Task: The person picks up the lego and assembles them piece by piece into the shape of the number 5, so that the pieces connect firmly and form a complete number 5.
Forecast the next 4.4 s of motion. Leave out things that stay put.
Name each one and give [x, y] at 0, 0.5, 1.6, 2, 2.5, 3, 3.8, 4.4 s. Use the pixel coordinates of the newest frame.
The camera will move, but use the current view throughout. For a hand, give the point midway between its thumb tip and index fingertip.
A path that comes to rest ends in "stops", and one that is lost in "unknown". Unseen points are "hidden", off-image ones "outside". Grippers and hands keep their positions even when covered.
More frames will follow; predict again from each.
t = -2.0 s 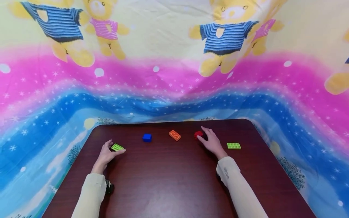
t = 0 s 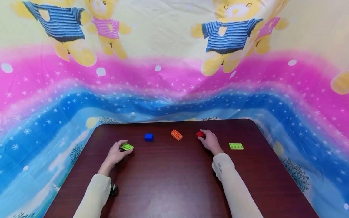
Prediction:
lime green flat lego plate: [127, 147] [137, 147] [148, 153] [151, 155] [153, 160] [155, 162] [160, 165] [161, 167]
left hand: [131, 146] [142, 147] [151, 151] [152, 154] [154, 158] [155, 161] [158, 166] [159, 169]

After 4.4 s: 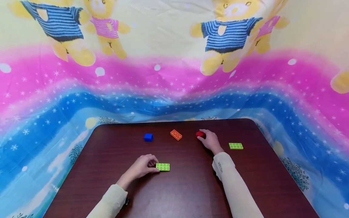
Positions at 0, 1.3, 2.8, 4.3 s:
red square lego brick: [200, 134] [200, 134] [195, 137] [180, 150]
right hand: [201, 134] [201, 134] [194, 137] [181, 149]

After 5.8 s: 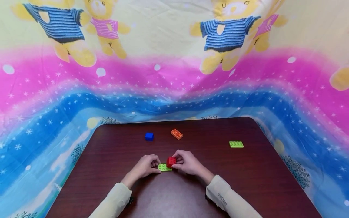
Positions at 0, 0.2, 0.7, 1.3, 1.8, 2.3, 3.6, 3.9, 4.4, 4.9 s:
right hand: [173, 164] [173, 165] [172, 166] [170, 166] [170, 166] [170, 166] [169, 166] [169, 166] [169, 166] [179, 146]

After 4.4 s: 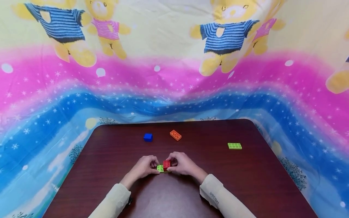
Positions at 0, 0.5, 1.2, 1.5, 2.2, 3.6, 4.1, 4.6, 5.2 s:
orange rectangular lego brick: [175, 135] [175, 135] [174, 134] [175, 134] [175, 135] [181, 144] stops
right hand: [168, 167] [178, 147] [179, 136] [178, 137] [179, 137] [182, 143] [181, 144] stops

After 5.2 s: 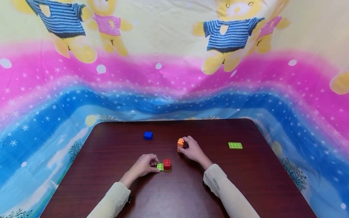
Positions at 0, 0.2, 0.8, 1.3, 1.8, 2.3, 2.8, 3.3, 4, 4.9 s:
orange rectangular lego brick: [181, 143] [180, 143] [178, 146] [173, 150] [169, 154] [167, 156] [164, 158] [164, 159] stops
right hand: [180, 145] [179, 145] [177, 148] [173, 152] [170, 156] [167, 158] [165, 160] [165, 161] stops

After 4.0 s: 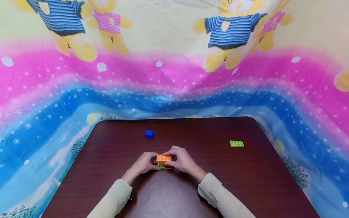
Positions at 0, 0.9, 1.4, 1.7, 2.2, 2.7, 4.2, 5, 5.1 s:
left hand: [161, 167] [161, 167] [161, 167] [161, 167] [161, 167] [157, 155] [150, 137] [152, 138] [153, 139]

